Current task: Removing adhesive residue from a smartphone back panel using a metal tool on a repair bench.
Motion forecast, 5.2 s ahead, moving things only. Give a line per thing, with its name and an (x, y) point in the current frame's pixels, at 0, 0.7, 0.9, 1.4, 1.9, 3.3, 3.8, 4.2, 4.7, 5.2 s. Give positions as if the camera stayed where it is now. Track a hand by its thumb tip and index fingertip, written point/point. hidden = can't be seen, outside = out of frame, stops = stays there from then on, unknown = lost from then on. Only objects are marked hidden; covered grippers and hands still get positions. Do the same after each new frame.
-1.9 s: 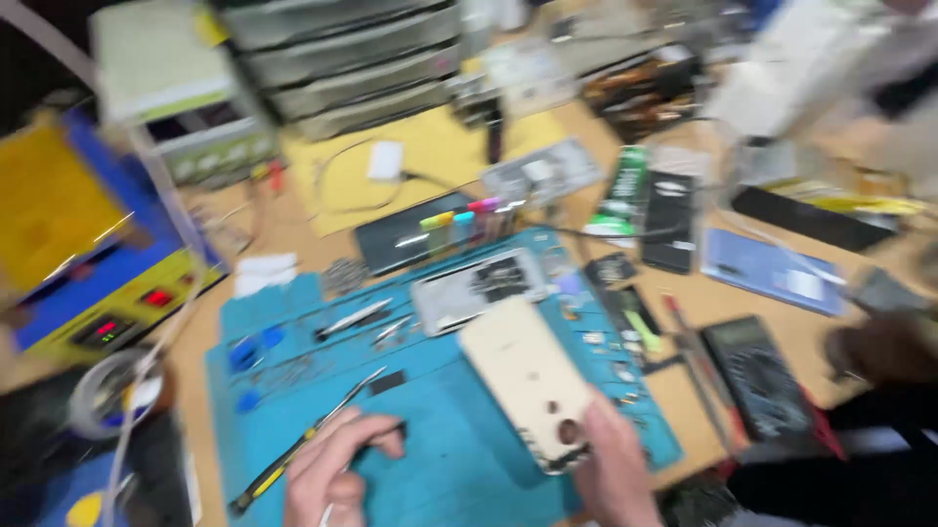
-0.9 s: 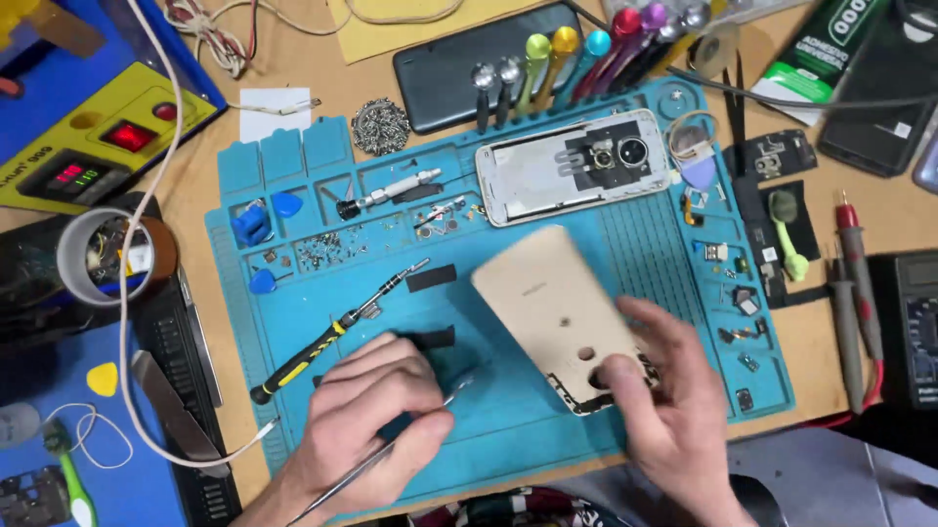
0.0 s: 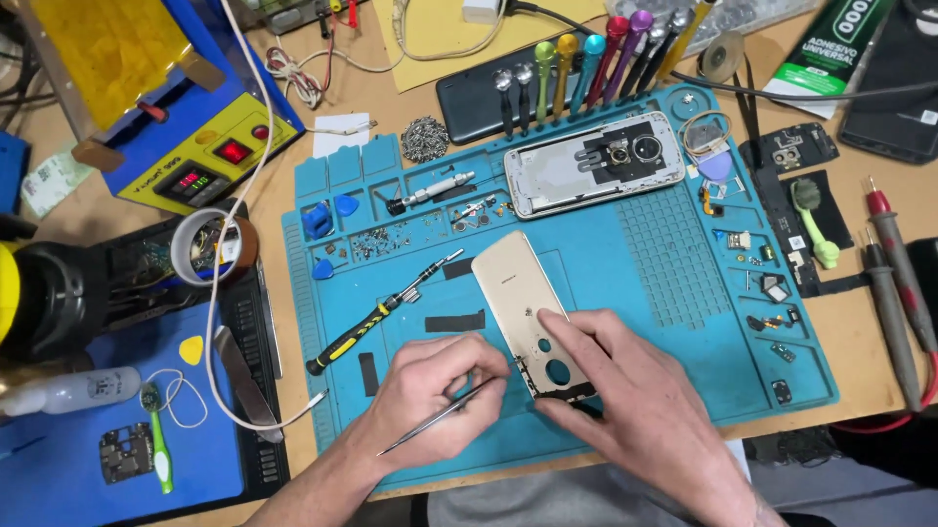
gold phone back panel: (529, 313) (530, 321) (526, 320) (519, 316) (519, 316) (519, 316) (519, 316) (519, 316) (508, 271) (513, 296)
thin metal scraping tool: (438, 416) (430, 405) (433, 417) (435, 400) (432, 353) hidden (413, 301) (431, 342) (413, 381) (413, 381)
opened smartphone body: (594, 164) (594, 164) (594, 164) (594, 164) (594, 164) (594, 164) (594, 164) (594, 164) (578, 160) (595, 184)
left hand: (499, 373)/(503, 380) (472, 367)/(475, 365) (471, 373)/(476, 376) (482, 365)/(475, 362) (409, 387)/(416, 398) unknown
right hand: (543, 403)/(542, 313) (540, 423)/(547, 320) (538, 420)/(549, 315) (594, 351)/(584, 319) (629, 346)/(614, 357) outside unknown

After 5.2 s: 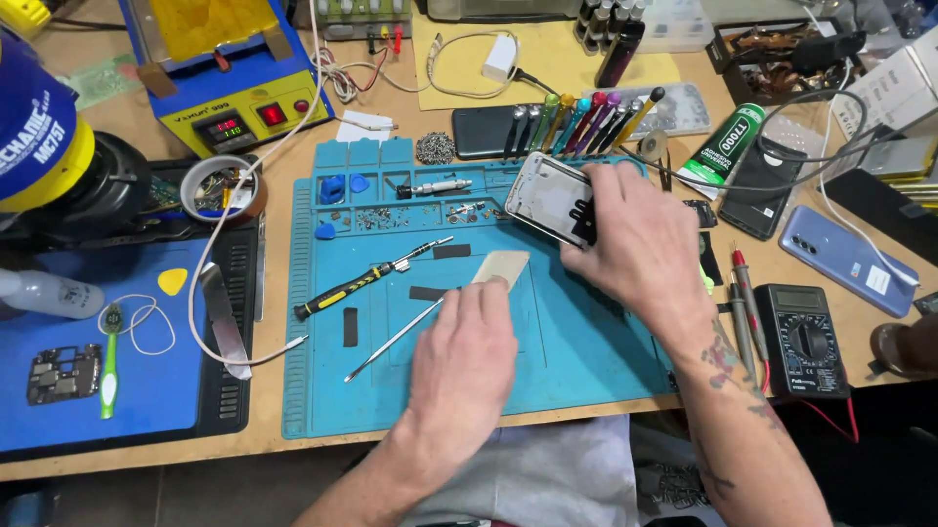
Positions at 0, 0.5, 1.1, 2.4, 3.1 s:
gold phone back panel: (495, 278) (498, 338) (556, 295) (576, 296) (563, 331)
opened smartphone body: (569, 206) (591, 292) (609, 286) (622, 300) (603, 304)
left hand: (481, 325)/(496, 303) (542, 377)/(491, 290) (595, 318)/(540, 266) (621, 321)/(564, 261) (595, 358)/(537, 292)
right hand: (564, 249)/(592, 175) (610, 297)/(588, 246) (649, 305)/(579, 255) (668, 304)/(609, 246) (674, 307)/(582, 247)

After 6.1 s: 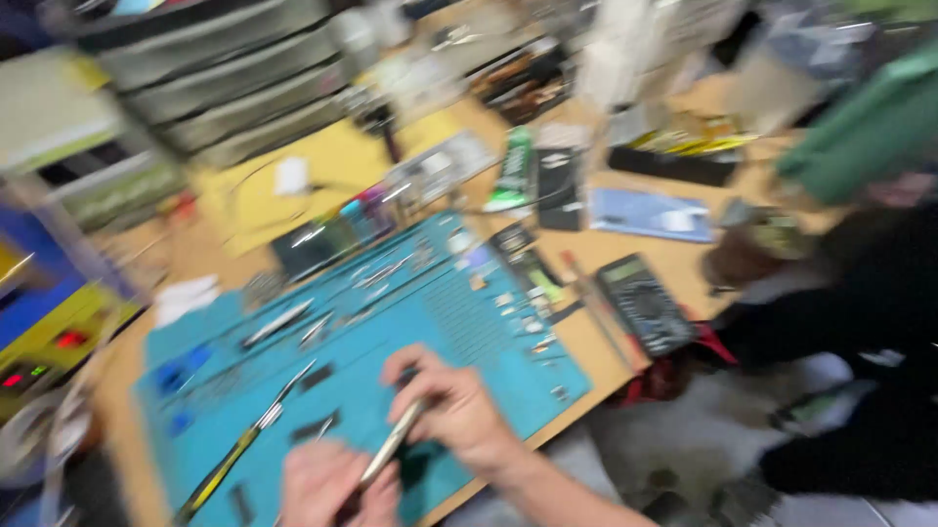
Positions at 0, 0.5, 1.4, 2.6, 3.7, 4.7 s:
gold phone back panel: (387, 448) (408, 433) hidden (489, 355) (500, 342) (454, 378)
thin metal scraping tool: (318, 436) (318, 436) (318, 436) (318, 436) (318, 436) (313, 488)
opened smartphone body: (391, 441) (407, 430) (424, 385) (359, 396) (393, 276) (393, 276)
left hand: (391, 468)/(370, 458) (390, 465)/(371, 450) (451, 444)/(387, 358) (342, 397)/(344, 368) (441, 341)/(445, 335) (314, 500)/(294, 508)
right hand: (406, 431)/(396, 416) (418, 425)/(409, 411) (420, 399)/(400, 349) (500, 343)/(496, 293) (516, 353)/(508, 305) (482, 394)/(473, 345)

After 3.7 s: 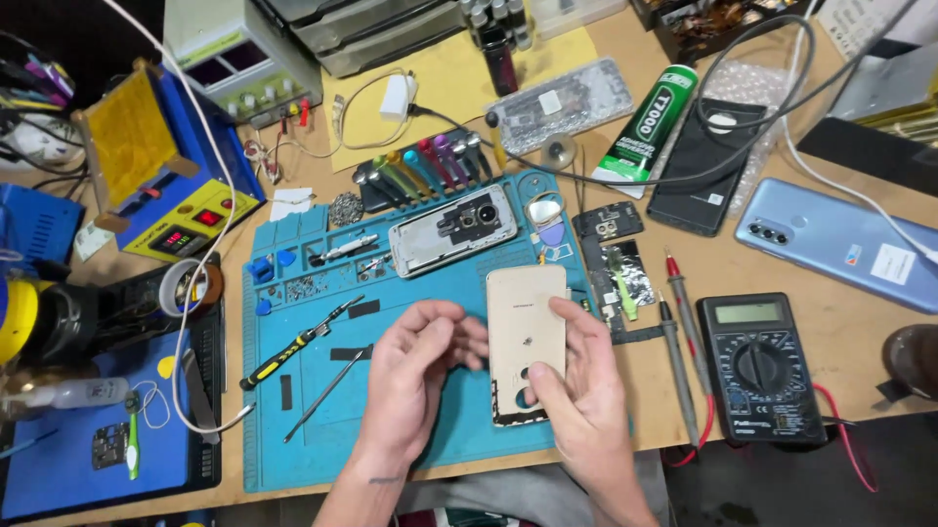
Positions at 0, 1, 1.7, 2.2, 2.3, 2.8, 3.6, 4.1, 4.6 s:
gold phone back panel: (528, 343) (468, 360) (462, 349) (462, 349) (462, 349) (462, 349) (459, 340) stops
thin metal scraping tool: (324, 395) (342, 397) (365, 432) (362, 437) (364, 436) (370, 484) (391, 403) (406, 419) (406, 417)
left hand: (453, 324)/(463, 318) (337, 405)/(322, 404) (358, 414)/(339, 440) (364, 426)/(343, 440) (365, 435)/(340, 442) (358, 473)/(360, 455) (448, 395)/(434, 397) (467, 384)/(443, 396) (475, 388)/(439, 398)
right hand: (535, 365)/(551, 306) (486, 389)/(497, 334) (372, 468)/(383, 431) (400, 419)/(387, 442) (401, 421)/(389, 447) (409, 440)/(419, 460) (456, 421)/(467, 356) (462, 407)/(472, 348) (458, 405)/(471, 347)

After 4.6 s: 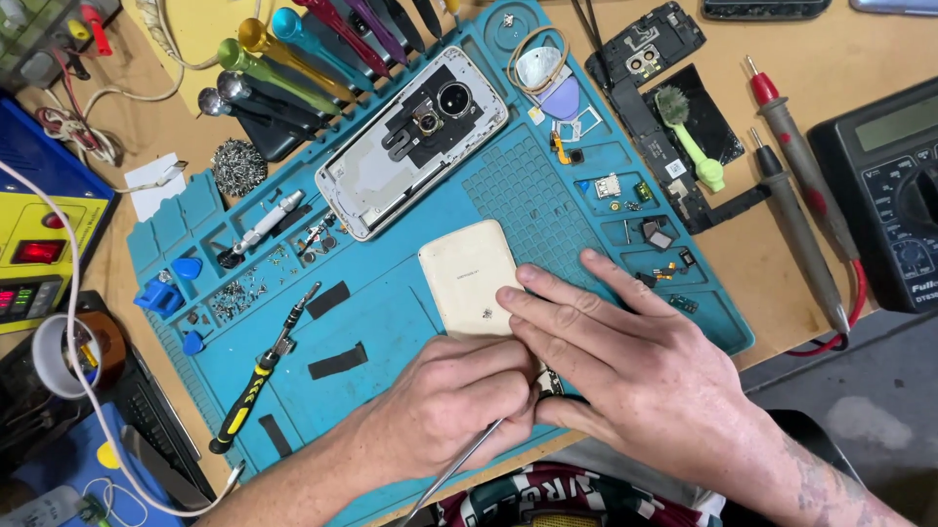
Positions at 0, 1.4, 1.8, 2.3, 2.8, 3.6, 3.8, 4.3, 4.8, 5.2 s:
thin metal scraping tool: (460, 461) (450, 453) (456, 455) (450, 453) (451, 456) (450, 445) (446, 445) (452, 447) (455, 431) (456, 412)
left hand: (541, 381)/(496, 413) (535, 377)/(492, 409) (537, 381)/(489, 411) (532, 372)/(488, 410) (535, 378)/(483, 411) (522, 374)/(488, 411) (515, 378)/(494, 406) (528, 377)/(503, 404) (539, 370)/(503, 395) (543, 366)/(505, 388)
right hand: (519, 403)/(510, 320) (517, 404)/(511, 321) (515, 406)/(511, 325) (515, 406)/(507, 322) (514, 407)/(506, 324) (510, 405)/(507, 325) (513, 404)/(509, 325) (539, 423)/(515, 326) (544, 415)/(522, 308) (544, 415)/(522, 305)

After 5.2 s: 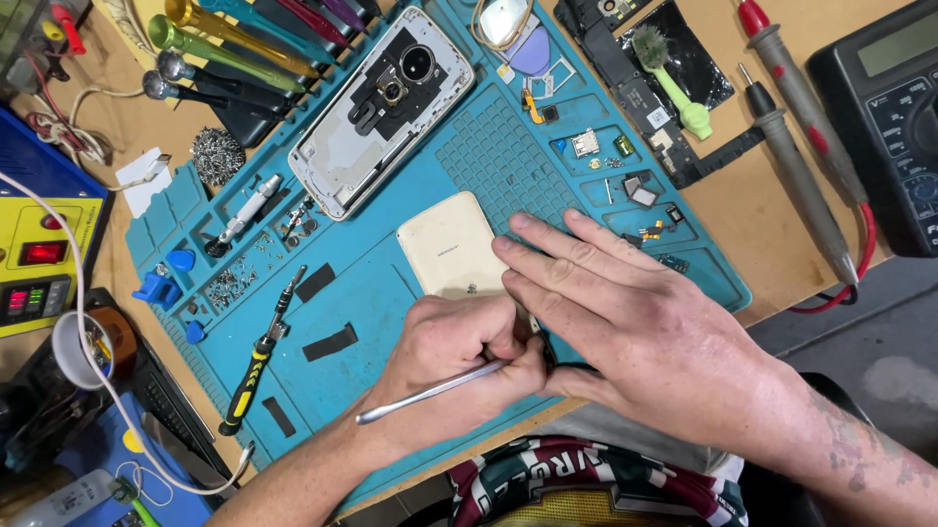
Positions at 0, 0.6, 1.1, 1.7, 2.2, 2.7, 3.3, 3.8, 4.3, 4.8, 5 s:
gold phone back panel: (467, 281) (466, 281) (467, 280) (461, 277) (457, 275) (461, 297) (497, 344) (493, 293) (489, 296) (481, 303) (490, 300)
thin metal scraping tool: (440, 388) (438, 393) (443, 400) (423, 409) (423, 385) (383, 340) (418, 312) (473, 333) (471, 338) (476, 339) (465, 343)
left hand: (530, 338)/(488, 362) (537, 334)/(491, 364) (532, 319)/(489, 361) (516, 344)/(487, 371) (510, 338)/(482, 365) (476, 337)/(437, 347) (460, 323)/(437, 338) (486, 310)/(472, 315) (476, 322)/(474, 330) (487, 325)/(477, 327) (470, 329)/(464, 334)
right hand: (536, 387)/(503, 276) (529, 387)/(506, 280) (525, 379)/(507, 280) (530, 390)/(504, 287) (525, 382)/(502, 288) (529, 337)/(518, 340) (517, 328)/(544, 331) (551, 329)/(564, 347) (549, 344)/(563, 340) (532, 334)/(539, 347) (541, 331)/(565, 351)

